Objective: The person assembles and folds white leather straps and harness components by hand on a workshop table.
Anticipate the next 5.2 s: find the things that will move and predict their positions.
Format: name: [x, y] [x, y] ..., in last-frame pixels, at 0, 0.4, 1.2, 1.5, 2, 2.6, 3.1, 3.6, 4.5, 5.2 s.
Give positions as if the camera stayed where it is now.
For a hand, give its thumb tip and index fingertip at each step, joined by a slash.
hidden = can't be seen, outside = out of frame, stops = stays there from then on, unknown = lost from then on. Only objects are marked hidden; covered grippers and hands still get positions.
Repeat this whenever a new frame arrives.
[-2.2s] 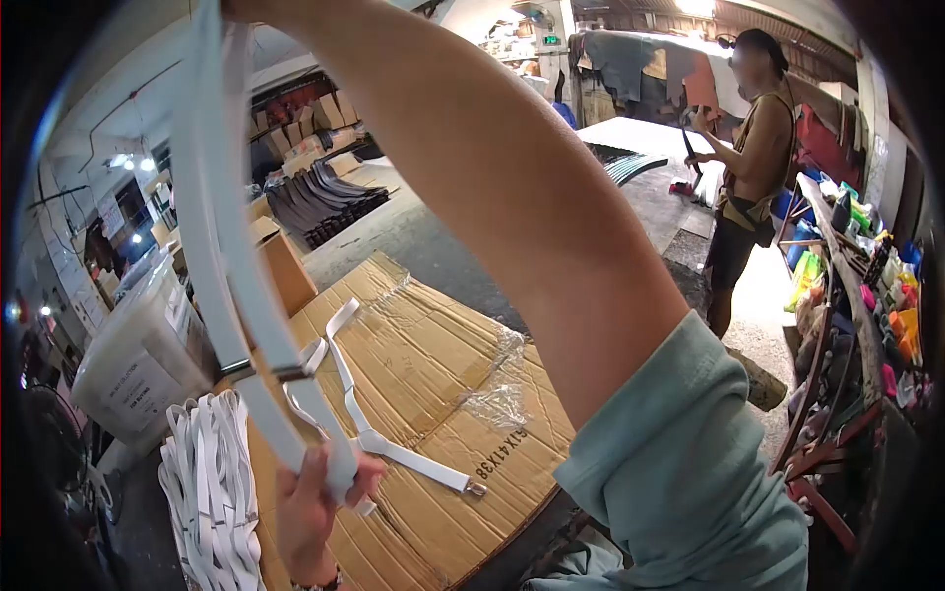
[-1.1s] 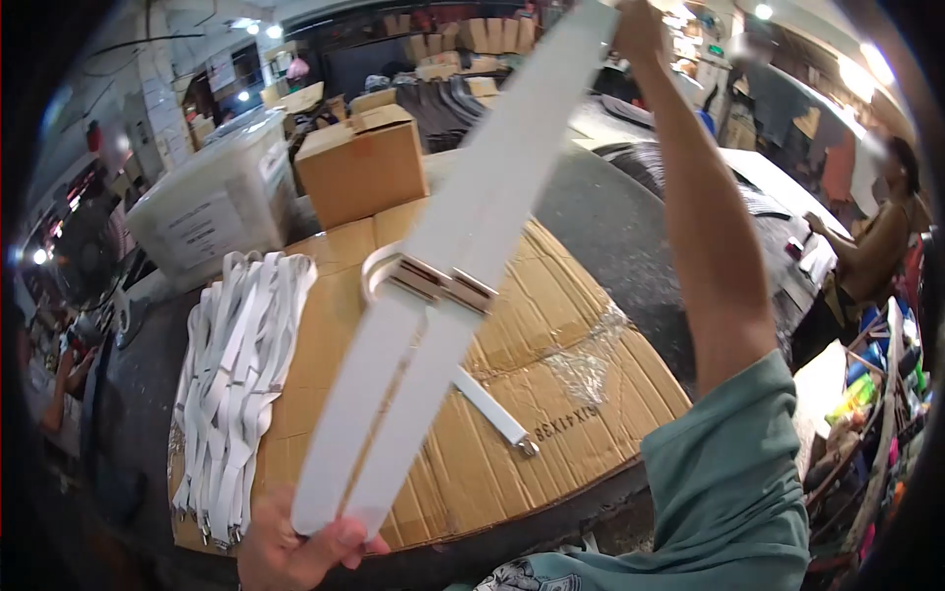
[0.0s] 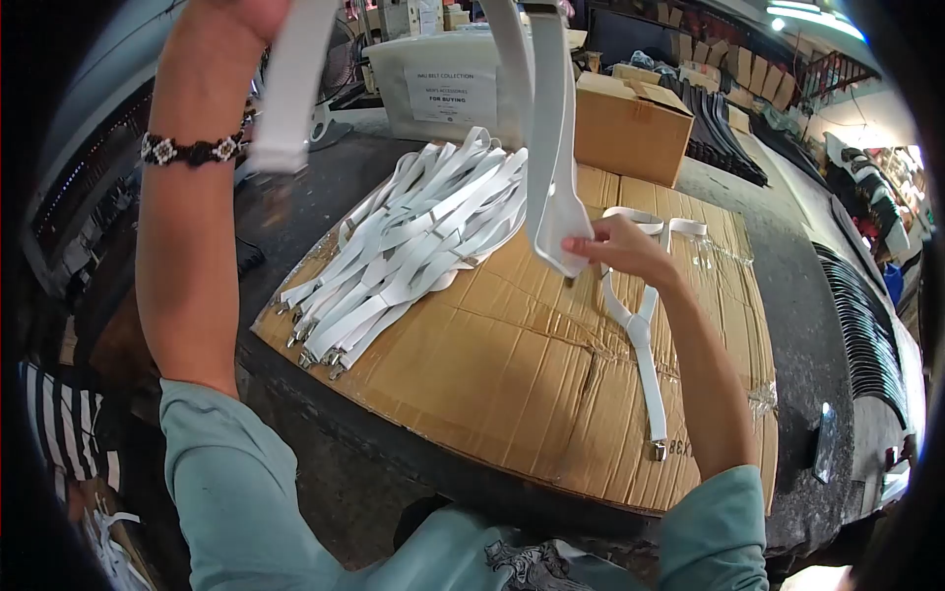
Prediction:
white suspenders with metal clips: [552, 103] [420, 153] [483, 29] [440, 154] [458, 67] [342, 102] [491, 15] [384, 206] [375, 93] [428, 29]
right hand: [565, 244]/[581, 254] [600, 331]/[617, 329] [683, 357]/[684, 366] stops

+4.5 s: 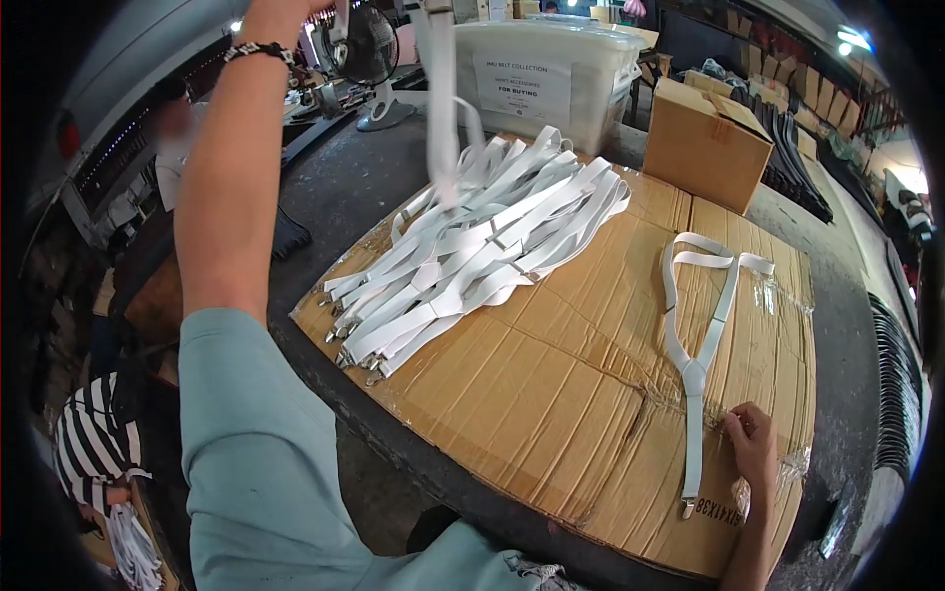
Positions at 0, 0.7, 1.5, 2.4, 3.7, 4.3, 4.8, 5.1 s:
white suspenders with metal clips: [440, 81] [501, 15] [438, 192] [414, 207] hidden hidden hidden hidden
white suspenders with metal clips: [715, 329] [715, 329] [715, 329] [715, 329] [715, 329] [727, 356] [720, 350] [714, 355]
left hand: outside outside [350, 210]/[360, 210] [320, 273]/[323, 266] [697, 462]/[699, 399] [681, 428]/[710, 386] [699, 412]/[700, 376] [691, 409]/[701, 387]

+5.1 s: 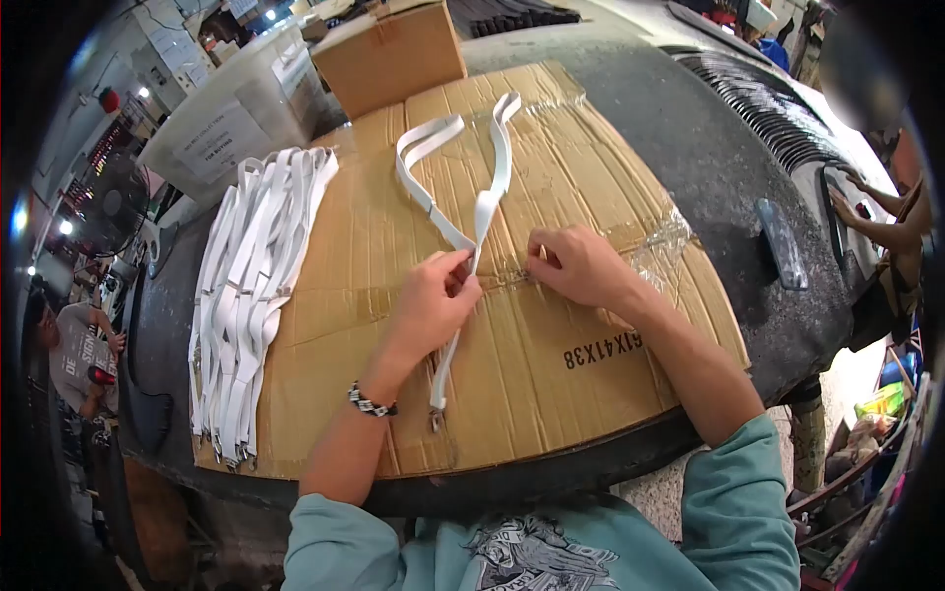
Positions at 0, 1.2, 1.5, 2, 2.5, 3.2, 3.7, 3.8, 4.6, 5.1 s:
white suspenders with metal clips: [484, 214] [523, 257] [517, 274] [523, 280] stops
left hand: [475, 285]/[473, 256] [483, 348]/[484, 303] [475, 349]/[486, 321] [472, 360]/[489, 330] [474, 360]/[490, 331] [478, 361]/[494, 330] [479, 358]/[494, 329] [479, 357]/[494, 327] [477, 345]/[491, 324] [472, 347]/[489, 325]
right hand: [534, 261]/[540, 256] [513, 317]/[514, 306] [505, 335]/[510, 325] [506, 345]/[490, 332] [515, 348]/[496, 334] [522, 353]/[504, 341] [512, 340]/[496, 331] [511, 342]/[497, 333] [547, 261]/[559, 273] [566, 276]/[566, 279]

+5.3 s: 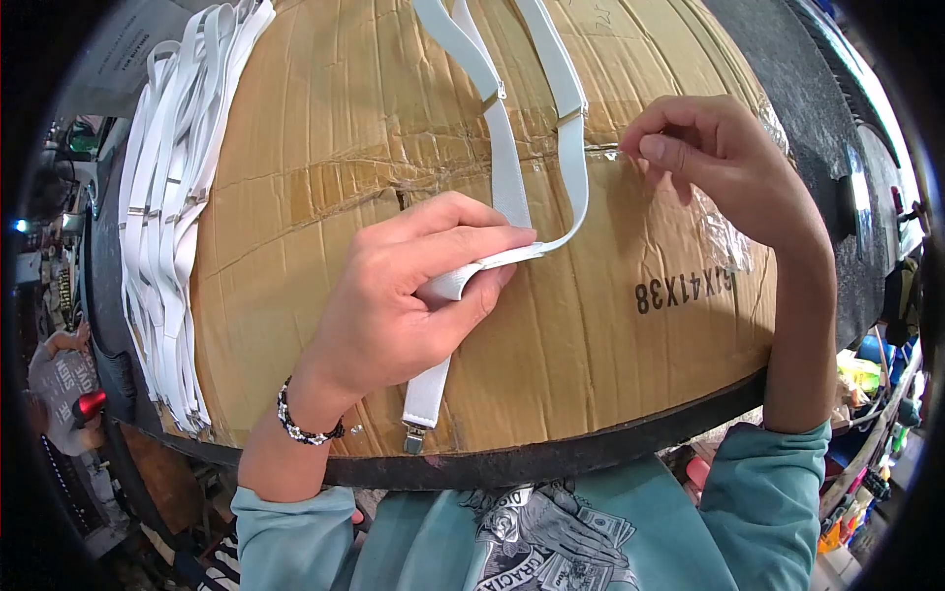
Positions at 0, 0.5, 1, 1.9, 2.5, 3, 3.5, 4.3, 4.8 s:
white suspenders with metal clips: [571, 151] [575, 156] [570, 240] [555, 253] [557, 252] stops
small brown eraser-like lump: hidden [656, 105] [581, 349] [557, 383] [528, 378] [530, 384] [497, 397] [526, 376] [524, 386]
left hand: [485, 276]/[523, 241] [500, 280]/[521, 239] [484, 370]/[511, 337] [483, 390]/[506, 356] [476, 395]/[500, 364] [463, 399]/[495, 366] [463, 399]/[504, 357] [467, 401]/[493, 361] [464, 396]/[508, 354]
right hand: [647, 151]/[636, 152] [658, 114]/[634, 93] [590, 356]/[568, 322] [552, 399]/[556, 366] [539, 391]/[518, 372] [545, 390]/[531, 386] [518, 395]/[508, 392] [538, 386]/[528, 379] [535, 392]/[529, 384]

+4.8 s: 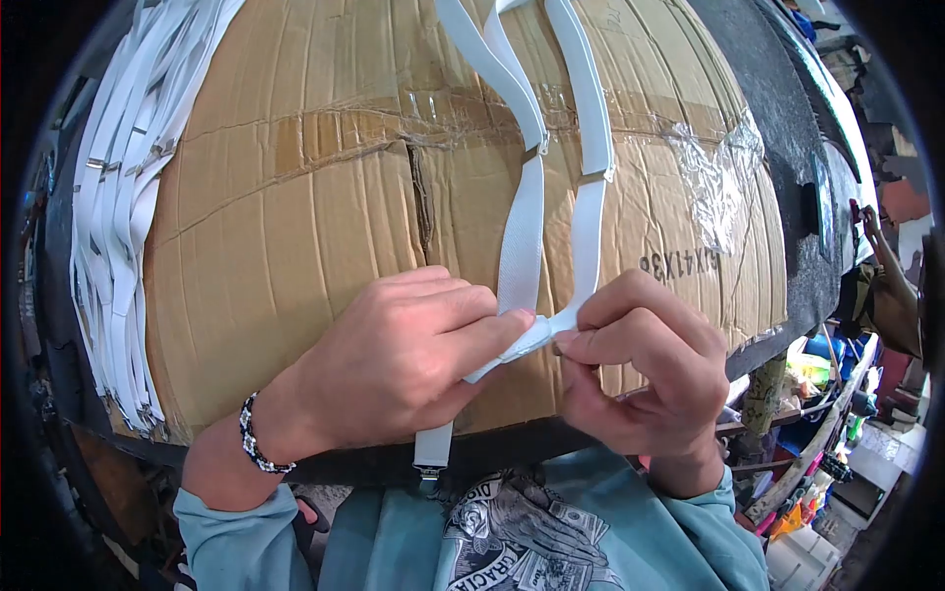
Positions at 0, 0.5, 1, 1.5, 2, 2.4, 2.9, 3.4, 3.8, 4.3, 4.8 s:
small brown eraser-like lump: [558, 349] [567, 337] [594, 349] [565, 343] [555, 343] [536, 367] [557, 350] [536, 360] [518, 368] stops
left hand: [475, 370]/[532, 319] [479, 374]/[536, 318] [487, 367]/[537, 317] [485, 363]/[539, 316] [477, 373]/[542, 317] [474, 374]/[539, 324] [471, 373]/[533, 325] [476, 379]/[539, 322] [476, 383]/[537, 325] [471, 390]/[540, 327] [472, 391]/[533, 336]
right hand: [564, 357]/[572, 344] [572, 350]/[585, 337] [594, 354]/[606, 339] [575, 354]/[587, 332] [563, 353]/[573, 344] [542, 366]/[560, 366] [560, 369]/[575, 363] [537, 381]/[552, 383] [528, 380]/[549, 371] [545, 393]/[555, 391] [536, 387]/[546, 380]

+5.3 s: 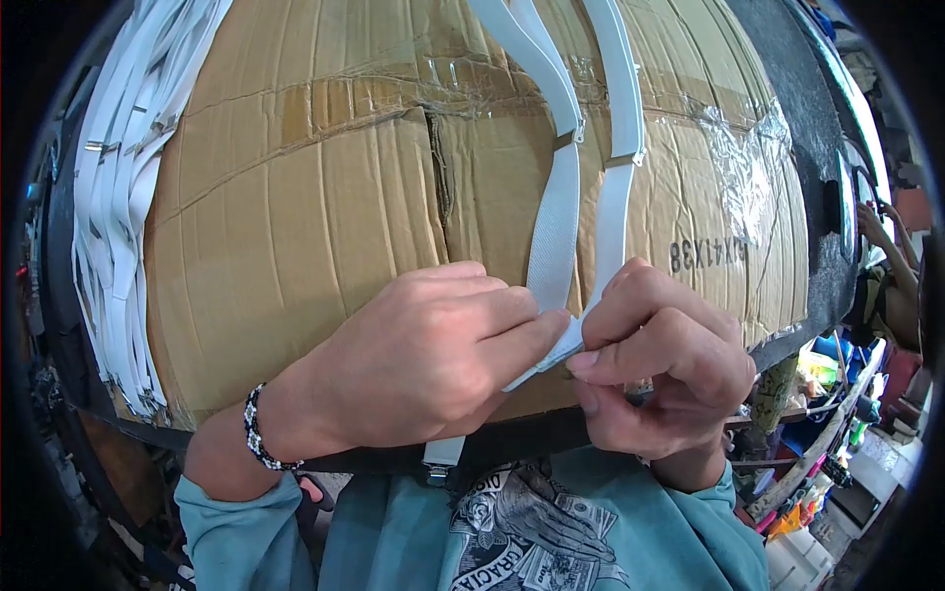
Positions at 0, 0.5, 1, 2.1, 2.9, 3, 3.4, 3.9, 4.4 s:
white suspenders with metal clips: [614, 202] [615, 206] [617, 210] [627, 218] stops
small brown eraser-like lump: [570, 369] [558, 369] [551, 370] hidden hidden hidden hidden [545, 368] hidden
left hand: [483, 388]/[557, 328] [485, 381]/[552, 335] [486, 382]/[555, 333] [483, 379]/[567, 329] [491, 378]/[535, 346] [490, 381]/[537, 349] [491, 380]/[530, 353] [495, 382]/[531, 352] [491, 379]/[545, 346]
right hand: [575, 380]/[593, 372] [577, 388]/[586, 379] [569, 389]/[578, 383] [589, 377]/[605, 365] [588, 371]/[568, 362] [594, 372]/[577, 361] [584, 370]/[564, 364] [576, 376]/[590, 378] [580, 382]/[587, 373]

